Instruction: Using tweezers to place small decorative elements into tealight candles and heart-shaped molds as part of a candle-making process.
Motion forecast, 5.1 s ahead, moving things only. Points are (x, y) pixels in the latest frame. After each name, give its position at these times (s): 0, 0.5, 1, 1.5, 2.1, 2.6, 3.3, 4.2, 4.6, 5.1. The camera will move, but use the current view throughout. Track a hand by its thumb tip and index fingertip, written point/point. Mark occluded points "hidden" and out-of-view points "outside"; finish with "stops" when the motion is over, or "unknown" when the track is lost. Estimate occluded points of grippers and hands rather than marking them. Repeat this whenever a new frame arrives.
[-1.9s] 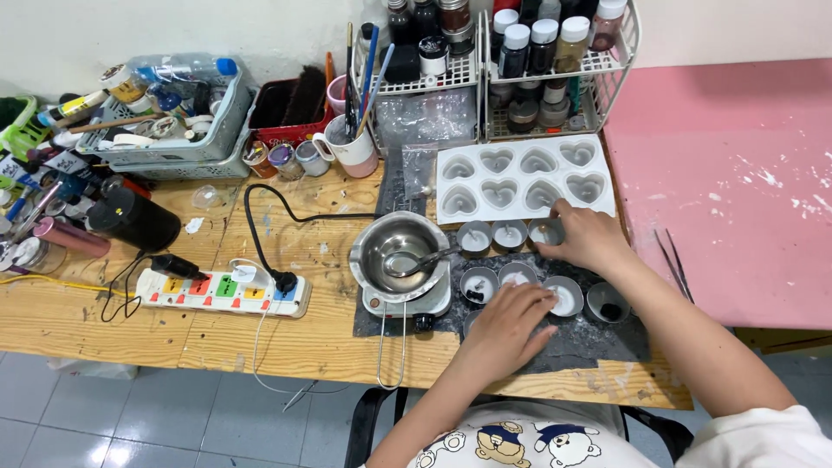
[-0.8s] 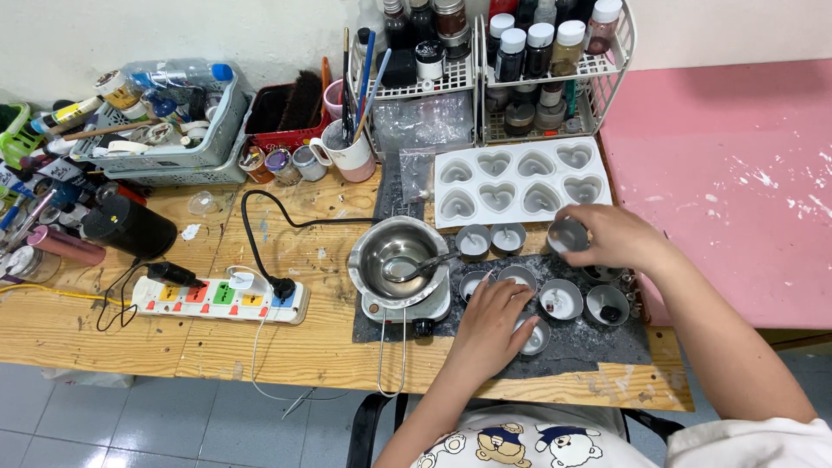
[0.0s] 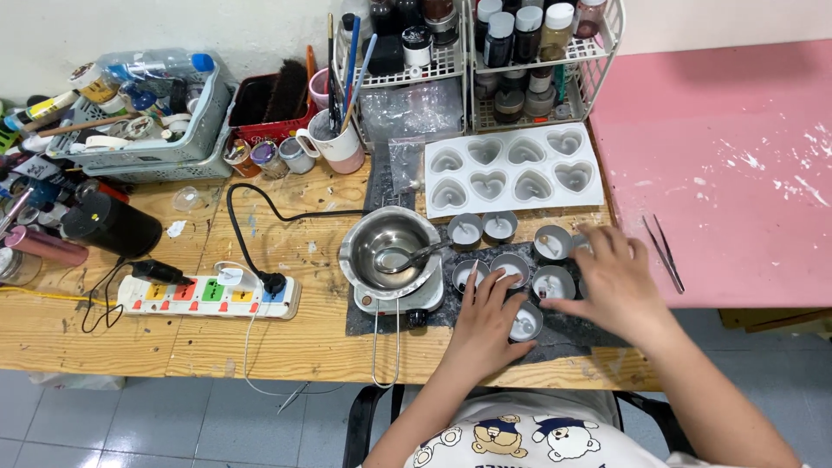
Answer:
tealight cup with gold key charm: (551, 242) (551, 242) (551, 242) (551, 242) (551, 242) (551, 242) (551, 242) (556, 243) (560, 268) (557, 278)
tealight cup with small dark red charm: (553, 285) (563, 324) stops
tealight cup with black square charm: (600, 292) (601, 290) (601, 289) (611, 326) stops
tealight cup with yellow charm: hidden hidden (469, 320) (471, 322) (474, 325) (473, 338) stops
left hand: (533, 347)/(521, 296) (526, 357)/(522, 308) (553, 362)/(545, 302) (532, 358)/(524, 319) (480, 360)/(447, 312) (473, 363)/(457, 321) (489, 359)/(461, 328) stops
right hand: (547, 308)/(576, 251) (560, 353)/(562, 302) (591, 315)/(618, 264) (607, 354)/(618, 306) (473, 346)/(474, 299) (464, 366)/(470, 312) (471, 292)/(479, 256) (549, 269)/(565, 219) (546, 292)/(567, 254) (588, 273)/(589, 226)

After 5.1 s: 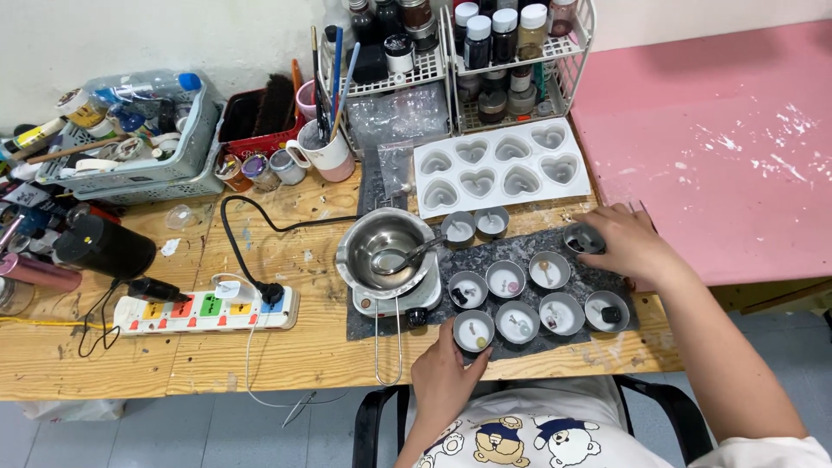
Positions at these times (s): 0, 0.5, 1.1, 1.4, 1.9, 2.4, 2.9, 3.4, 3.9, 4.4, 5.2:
tealight cup with black bow charm: (584, 241) (591, 268) stops
tealight cup with plain wick: (491, 222) (491, 222) (492, 224) (495, 221) (570, 237) stops
tealight cup with plain wick: (458, 229) (458, 229) (458, 229) (458, 229) (458, 229) (455, 228) (473, 240) (484, 250) stops
white silicone heart mold: (501, 166) (501, 166) (501, 166) (501, 166) (501, 166) (501, 166) (501, 166) (501, 166) (502, 161) (502, 172) (511, 183)
left hand: (489, 352)/(457, 320) (489, 353)/(456, 319) (488, 355)/(456, 320) (490, 355)/(455, 319) (488, 356)/(455, 319) (488, 355)/(454, 318) (485, 353)/(457, 318) (487, 359)/(450, 326) (517, 257)/(521, 243) (479, 187)/(483, 197) (482, 205)/(488, 215)
right hand: (580, 262)/(578, 216) (573, 297)/(584, 245) (485, 240)/(506, 201) (493, 238)/(505, 203) (580, 259)/(560, 219) (480, 216)/(485, 213) (490, 226)/(491, 226) (532, 200)/(531, 195) (585, 179)/(593, 177) (584, 184)/(595, 184) (626, 219)/(656, 207)

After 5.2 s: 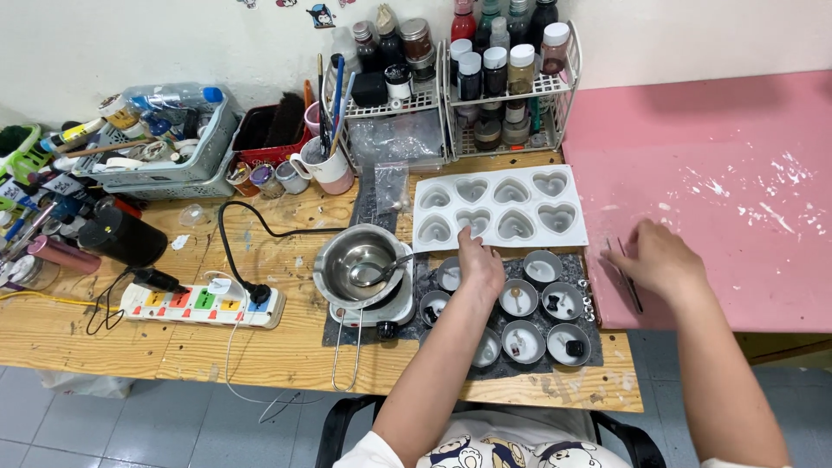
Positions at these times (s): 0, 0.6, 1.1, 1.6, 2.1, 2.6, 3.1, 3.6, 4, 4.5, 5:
metal tweezers: (625, 274) (618, 236) (583, 214) (540, 219) (536, 214) (540, 211) (538, 211) (539, 211) (550, 205) (573, 148) (576, 157)
left hand: (467, 227)/(477, 237) (502, 239)/(492, 229) (531, 266)/(520, 239) (525, 265)/(518, 240) (518, 262)/(514, 246) (511, 229)/(504, 225) (505, 226)/(501, 223) (506, 228)/(499, 225) (505, 227)/(497, 225) (517, 224)/(507, 222) (499, 223)/(496, 225)
right hand: (603, 254)/(636, 245) (616, 246)/(620, 235) (572, 221)/(570, 211) (541, 223)/(539, 216) (535, 218)/(535, 211) (536, 214)/(537, 210) (538, 213)/(537, 211) (537, 214)/(536, 212) (547, 209)/(549, 203) (561, 150)/(563, 146) (567, 160)/(569, 155)

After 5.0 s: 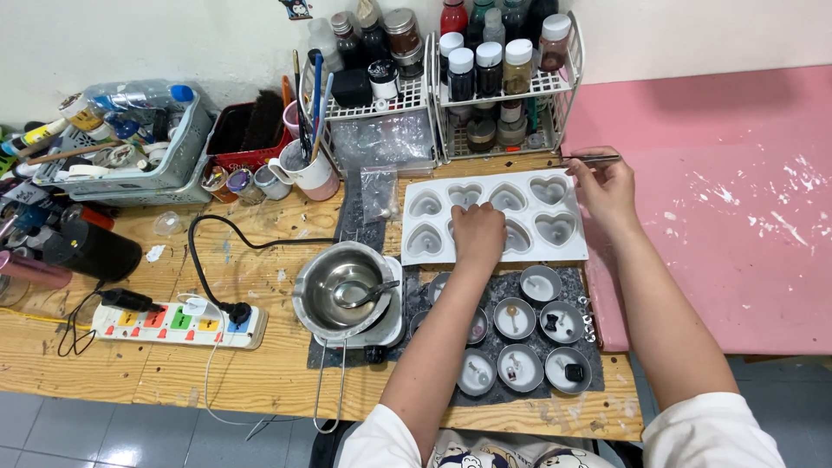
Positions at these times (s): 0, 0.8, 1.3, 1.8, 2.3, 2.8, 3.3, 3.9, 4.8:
metal tweezers: (584, 160) (544, 187) (538, 183) (561, 167) (591, 164) (586, 171) (588, 172) (591, 169) (583, 174)
left hand: (498, 230)/(495, 232) (493, 215)/(500, 206) (502, 203)/(503, 196) (505, 200)/(498, 200) (502, 201)/(496, 200) (506, 200)/(499, 197) (537, 190)/(536, 185) (543, 199)/(545, 195) (547, 191)/(540, 189)
right hand: (573, 162)/(575, 156) (541, 190)/(541, 181) (536, 185)/(538, 180) (558, 171)/(561, 165) (589, 164)/(595, 159) (582, 172)/(586, 169) (586, 171)/(588, 172) (589, 168)/(593, 167) (580, 173)/(581, 173)

